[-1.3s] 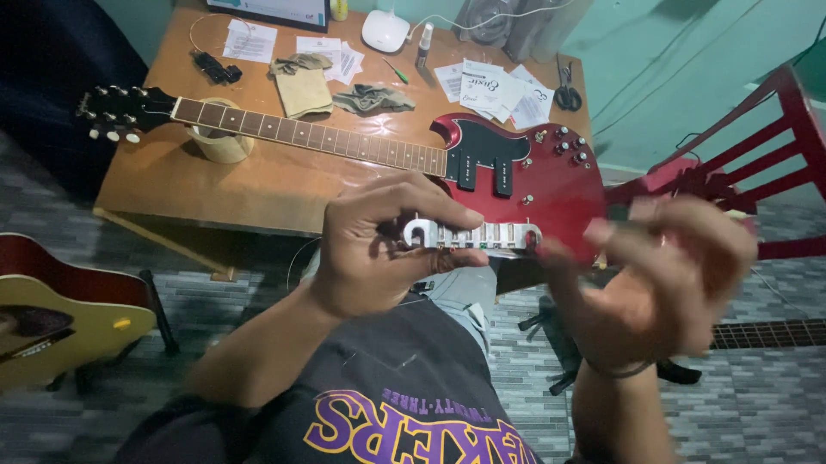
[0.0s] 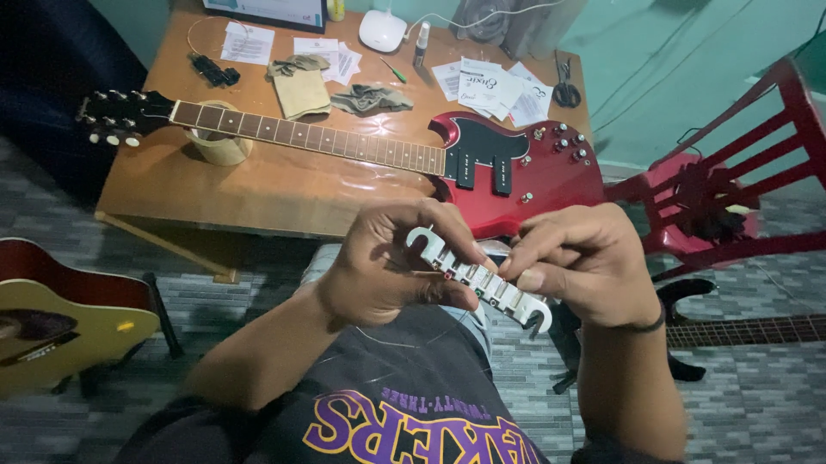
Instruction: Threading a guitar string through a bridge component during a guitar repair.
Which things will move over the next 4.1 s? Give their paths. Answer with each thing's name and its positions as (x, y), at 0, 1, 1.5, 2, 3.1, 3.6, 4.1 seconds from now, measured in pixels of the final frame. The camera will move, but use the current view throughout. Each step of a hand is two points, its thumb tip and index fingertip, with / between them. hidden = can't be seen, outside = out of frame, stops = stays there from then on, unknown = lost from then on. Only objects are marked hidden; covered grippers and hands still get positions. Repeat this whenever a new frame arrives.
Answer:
silver metal guitar bridge: (479, 280) (474, 277) (480, 284) (480, 281) (491, 267) (475, 229) (473, 221)
thin metal guitar string: (419, 348) (406, 343) (407, 345) (384, 355) (401, 351) (400, 336) (401, 317)
left hand: (472, 309)/(472, 257) (468, 309)/(473, 255) (476, 310)/(484, 266) (466, 298)/(459, 245) (486, 293)/(466, 238) (486, 256)/(455, 218) (480, 243)/(453, 211)
right hand: (516, 280)/(506, 271) (534, 263)/(542, 257) (517, 246)/(485, 274) (522, 283)/(520, 272) (551, 323)/(525, 260) (500, 256)/(503, 243) (512, 247)/(502, 237)

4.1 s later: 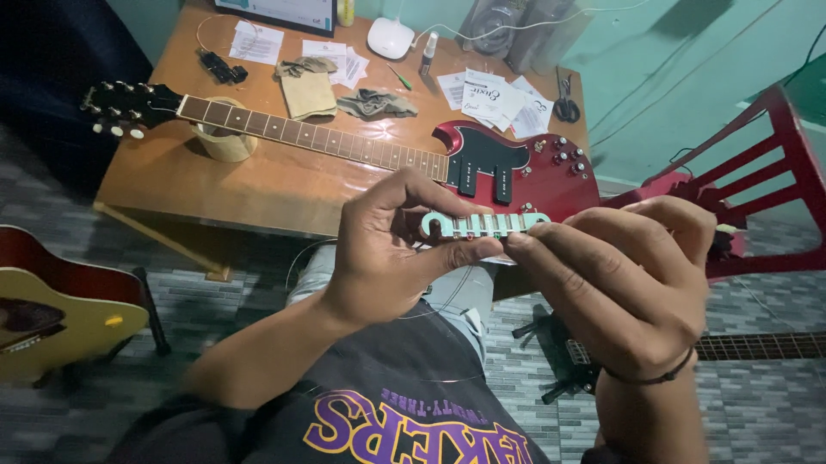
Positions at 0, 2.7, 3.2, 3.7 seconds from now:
silver metal guitar bridge: (484, 226) (99, 112) (209, 67) (254, 63)
thin metal guitar string: (410, 317) (209, 168) (266, 154) (300, 152)
left hand: (489, 248)/(464, 216) (119, 123)/(80, 110) (220, 81)/(174, 62) (275, 82)/(229, 55)

